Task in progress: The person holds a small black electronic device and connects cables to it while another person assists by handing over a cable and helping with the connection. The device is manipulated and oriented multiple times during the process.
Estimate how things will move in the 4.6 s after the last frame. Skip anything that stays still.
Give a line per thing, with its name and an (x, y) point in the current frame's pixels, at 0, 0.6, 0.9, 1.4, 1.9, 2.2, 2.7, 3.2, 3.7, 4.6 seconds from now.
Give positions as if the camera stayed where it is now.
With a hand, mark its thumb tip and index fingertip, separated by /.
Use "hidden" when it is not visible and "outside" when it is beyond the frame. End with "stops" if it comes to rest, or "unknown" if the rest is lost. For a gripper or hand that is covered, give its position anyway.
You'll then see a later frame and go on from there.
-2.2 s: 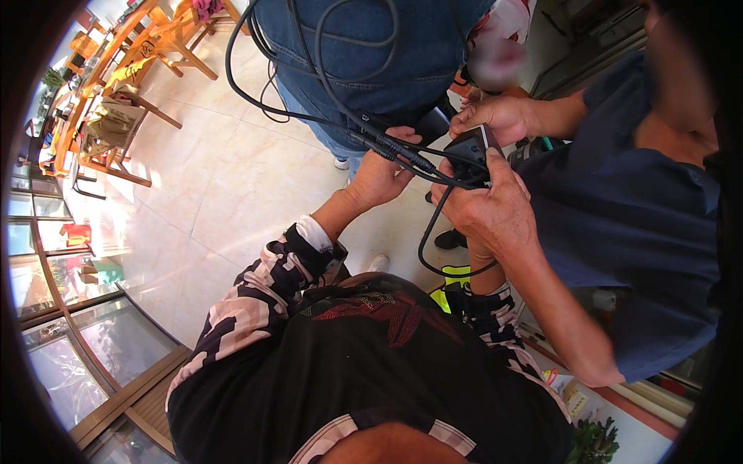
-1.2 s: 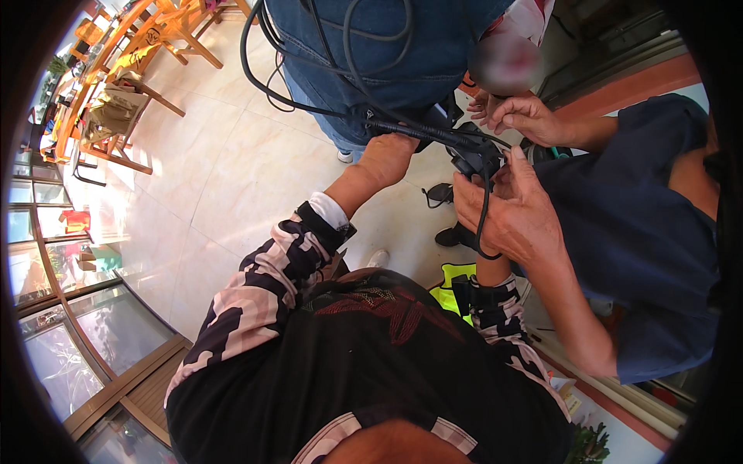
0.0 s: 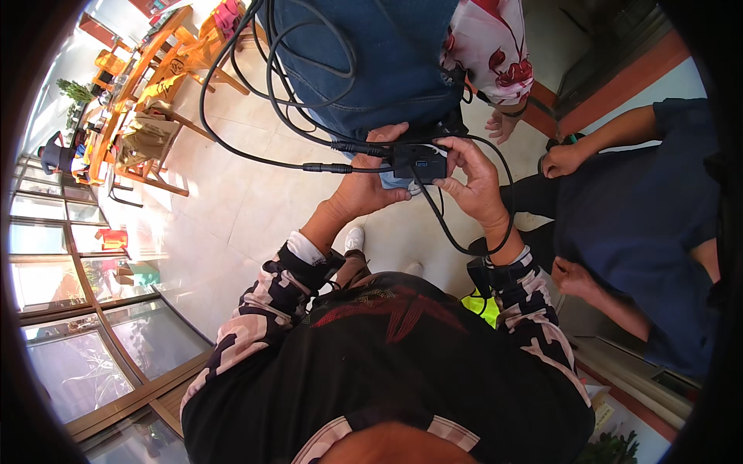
black electronic box with white strap and attached cables: (419, 162) (423, 165) (425, 173) (424, 169) (434, 171) (438, 180) (438, 189) (442, 178) stops
black and gray power bank: (444, 123) (444, 123) (444, 123) (439, 132) (443, 130) (442, 134) (434, 143) (449, 132) stops
left hand: (410, 195)/(404, 133) (425, 193)/(427, 144) (425, 205)/(428, 152) (425, 199)/(429, 148) (434, 200)/(442, 150) (435, 212)/(446, 161) (433, 218)/(446, 166) (438, 209)/(448, 158) stops
right hand: (433, 182)/(441, 142) (445, 179)/(455, 146) (454, 149)/(466, 125) (450, 126)/(448, 108) (464, 123)/(455, 110) (461, 128)/(456, 121) (445, 130)/(450, 122) (461, 123)/(458, 114) (452, 112)/(454, 127) (450, 112)/(461, 123)

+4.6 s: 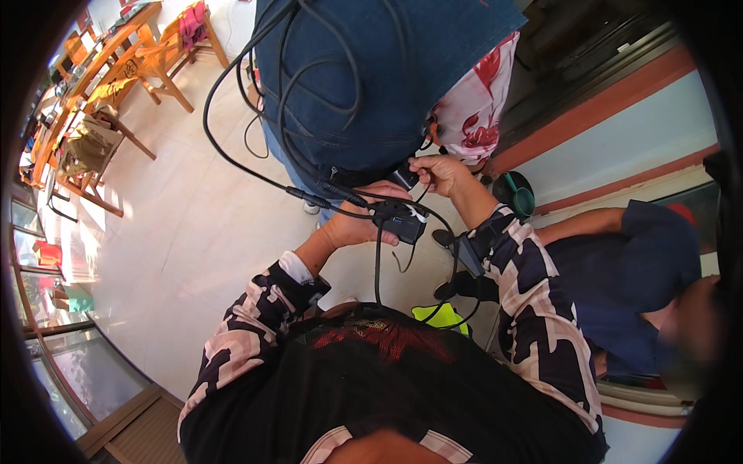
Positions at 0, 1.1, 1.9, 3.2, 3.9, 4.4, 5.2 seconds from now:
black electronic box with white strap and attached cables: (402, 220) (399, 215) (393, 214) (382, 225) (384, 204) (379, 198) (386, 202)
black and gray power bank: (405, 177) (402, 175) (393, 176) (407, 171) (416, 237) (411, 259) (412, 261)
left hand: (396, 250)/(407, 203) (399, 238)/(407, 198) (393, 243)/(396, 194) (379, 254)/(385, 205) (375, 230)/(372, 175) (371, 214)/(367, 178) (379, 213)/(375, 188)
right hand: (405, 158)/(413, 167) (406, 165)/(411, 166) (404, 199)/(416, 163) (402, 187)/(421, 150) (420, 221)/(403, 205) (421, 240)/(398, 237) (419, 272)/(406, 251)

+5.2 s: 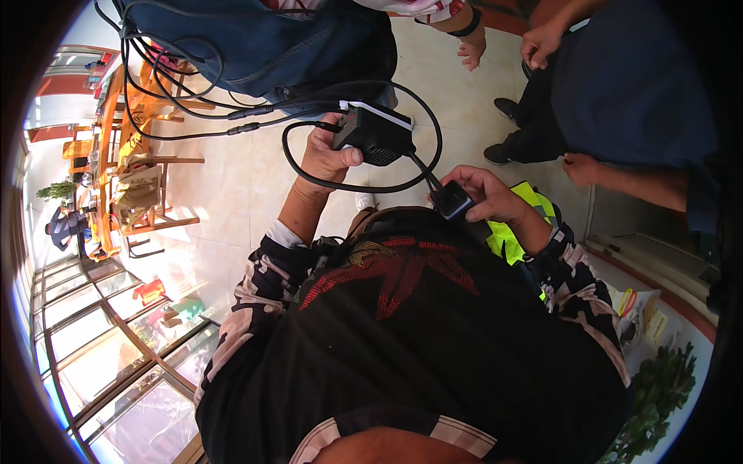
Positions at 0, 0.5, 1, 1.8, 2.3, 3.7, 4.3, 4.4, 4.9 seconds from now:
black electronic box with white strap and attached cables: (375, 132) (385, 141) (392, 134) (371, 130) (366, 125) (404, 71) (412, 68) (412, 66) (419, 65)
black and gray power bank: (455, 203) (463, 214) (458, 200) (459, 181) (458, 172) (457, 125) (488, 103) (494, 104) (494, 104)
left hand: (362, 158)/(357, 117) (370, 160)/(366, 124) (378, 154)/(373, 118) (357, 162)/(373, 112) (364, 167)/(390, 108) (413, 110)/(415, 54) (421, 99)/(425, 51) (421, 99)/(424, 50) (424, 105)/(435, 52)
right hand: (467, 220)/(444, 187) (470, 231)/(449, 195) (464, 222)/(447, 181) (461, 204)/(454, 152) (474, 203)/(462, 162) (486, 133)/(467, 125) (496, 171)/(505, 150) (504, 186)/(512, 168) (474, 88)/(478, 82)

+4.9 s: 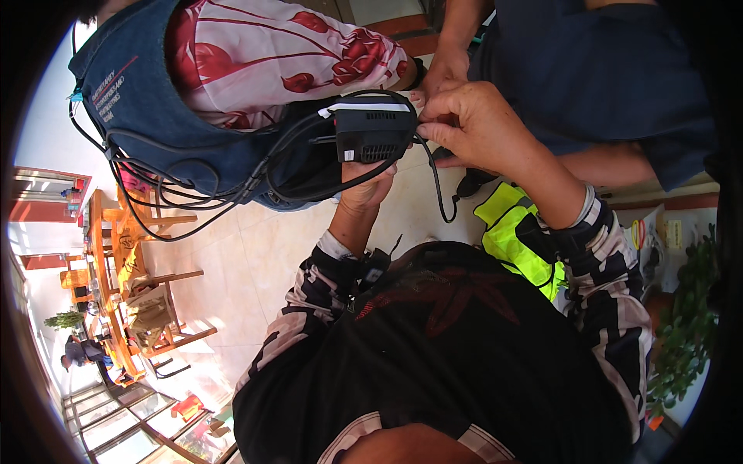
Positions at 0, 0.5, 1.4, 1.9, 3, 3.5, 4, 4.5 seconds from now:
black electronic box with white strap and attached cables: (371, 129) (375, 130) (375, 128) (383, 121) (381, 99) (363, 117) (353, 177) (346, 229)
left hand: (391, 167)/(381, 108) (394, 166)/(383, 115) (398, 165)/(374, 111) (410, 156)/(385, 98) (420, 138)/(389, 75) (400, 153)/(362, 93) (389, 217)/(346, 157) (375, 260)/(325, 204)
right hand: (430, 132)/(431, 124) (426, 126)/(425, 125) (424, 124)/(425, 120) (452, 99)/(451, 87) (473, 151)/(474, 141) (495, 128)/(488, 108) (476, 172)/(466, 144) (452, 207)/(429, 188)

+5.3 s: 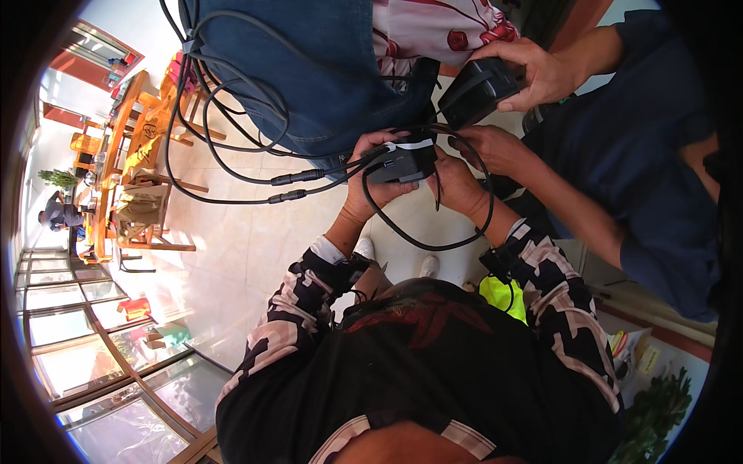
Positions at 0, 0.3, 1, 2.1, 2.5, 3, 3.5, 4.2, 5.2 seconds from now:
left hand: (418, 189)/(395, 140) (416, 192)/(393, 141) (427, 180)/(406, 135) (424, 184)/(398, 148) (419, 193)/(402, 152) (399, 176)/(388, 150) (402, 169)/(387, 143) (397, 182)/(375, 143) (403, 179)/(383, 149)
right hand: (424, 174)/(418, 160) (432, 169)/(422, 160) (444, 161)/(440, 150) (432, 176)/(421, 144) (429, 177)/(423, 148) (428, 172)/(425, 144) (424, 169)/(431, 147) (418, 170)/(427, 150) (420, 169)/(420, 148)

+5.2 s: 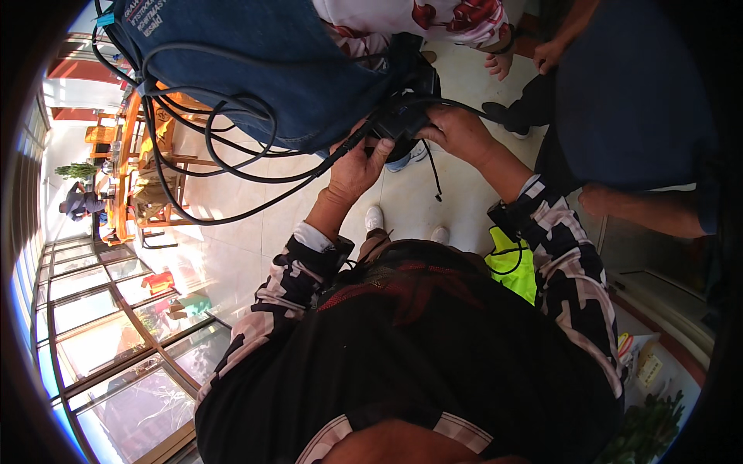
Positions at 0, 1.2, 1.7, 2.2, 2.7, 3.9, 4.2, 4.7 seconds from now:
black electronic box with white strap and attached cables: (399, 118) (405, 113) (403, 112) (404, 134) (409, 137) (402, 145) (407, 152) (398, 156)
left hand: (397, 144)/(376, 115) (389, 123)/(381, 105) (389, 129)/(376, 104) (382, 175)/(371, 134) (372, 178)/(381, 161) (385, 180)/(385, 177) (392, 184)/(389, 181) (385, 186)/(383, 183)
right hand: (417, 134)/(418, 111) (418, 133)/(429, 110) (418, 136)/(422, 103) (417, 158)/(410, 101) (422, 159)/(417, 105) (416, 167)/(404, 113) (425, 173)/(408, 127) (418, 175)/(401, 130)

